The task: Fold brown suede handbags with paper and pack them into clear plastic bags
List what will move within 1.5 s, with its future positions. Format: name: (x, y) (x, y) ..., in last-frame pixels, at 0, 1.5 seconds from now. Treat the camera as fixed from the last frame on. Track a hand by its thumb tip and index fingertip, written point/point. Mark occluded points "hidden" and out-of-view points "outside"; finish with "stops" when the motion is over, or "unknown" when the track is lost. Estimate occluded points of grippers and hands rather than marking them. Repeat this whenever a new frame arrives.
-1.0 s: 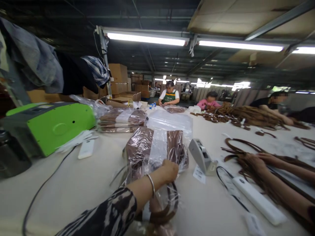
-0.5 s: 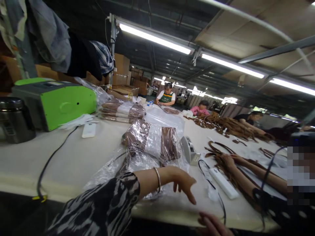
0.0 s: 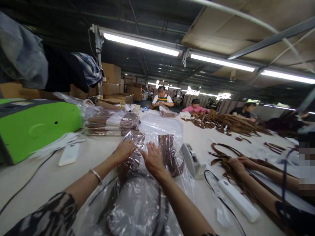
clear plastic bag of brown suede handbags: (147, 169) (152, 176)
right hand: (144, 151)/(147, 144) (168, 140)/(173, 136)

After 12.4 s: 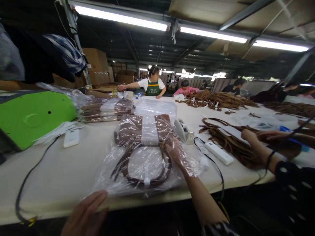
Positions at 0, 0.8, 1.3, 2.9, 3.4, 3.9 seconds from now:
clear plastic bag of brown suede handbags: (148, 146) (148, 148) (147, 148) (145, 150) (146, 149) (141, 149)
left hand: (103, 209)/(108, 196) (138, 196)/(141, 195) (155, 199)/(154, 198) (137, 199)/(140, 198) (84, 188)/(92, 183) (104, 190)/(103, 192)
right hand: (168, 145)/(169, 138) (171, 186)/(165, 181) (167, 195)/(166, 196) (209, 201)/(218, 188) (201, 171)/(204, 166) (153, 229)/(152, 224)

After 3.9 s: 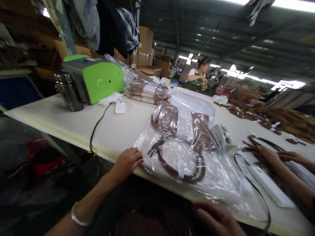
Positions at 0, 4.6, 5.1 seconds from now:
left hand: (143, 159)/(142, 160) (125, 155)/(123, 147) (132, 141)/(131, 144)

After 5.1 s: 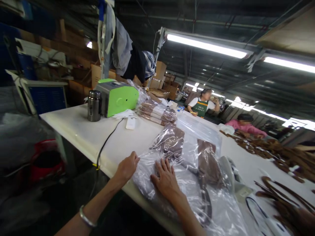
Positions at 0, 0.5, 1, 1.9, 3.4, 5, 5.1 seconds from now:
left hand: (138, 159)/(137, 162) (123, 182)/(121, 182) (126, 178)/(126, 183) (157, 148)/(162, 145) (180, 155)/(178, 154) stops
right hand: (153, 175)/(157, 161) (153, 178)/(155, 166) (153, 178)/(155, 166) (179, 157)/(179, 160) (200, 159)/(200, 160) (258, 206)/(267, 216) (245, 189)/(247, 197)

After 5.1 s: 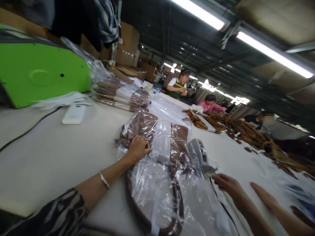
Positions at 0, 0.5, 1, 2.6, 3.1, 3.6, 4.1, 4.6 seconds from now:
clear plastic bag of brown suede handbags: (159, 161) (158, 161) (159, 160) (149, 165) (150, 173) (148, 173) (147, 182) (142, 184)
right hand: (212, 176)/(213, 181) (155, 154)/(158, 157) (161, 153)/(168, 157) outside outside outside outside outside

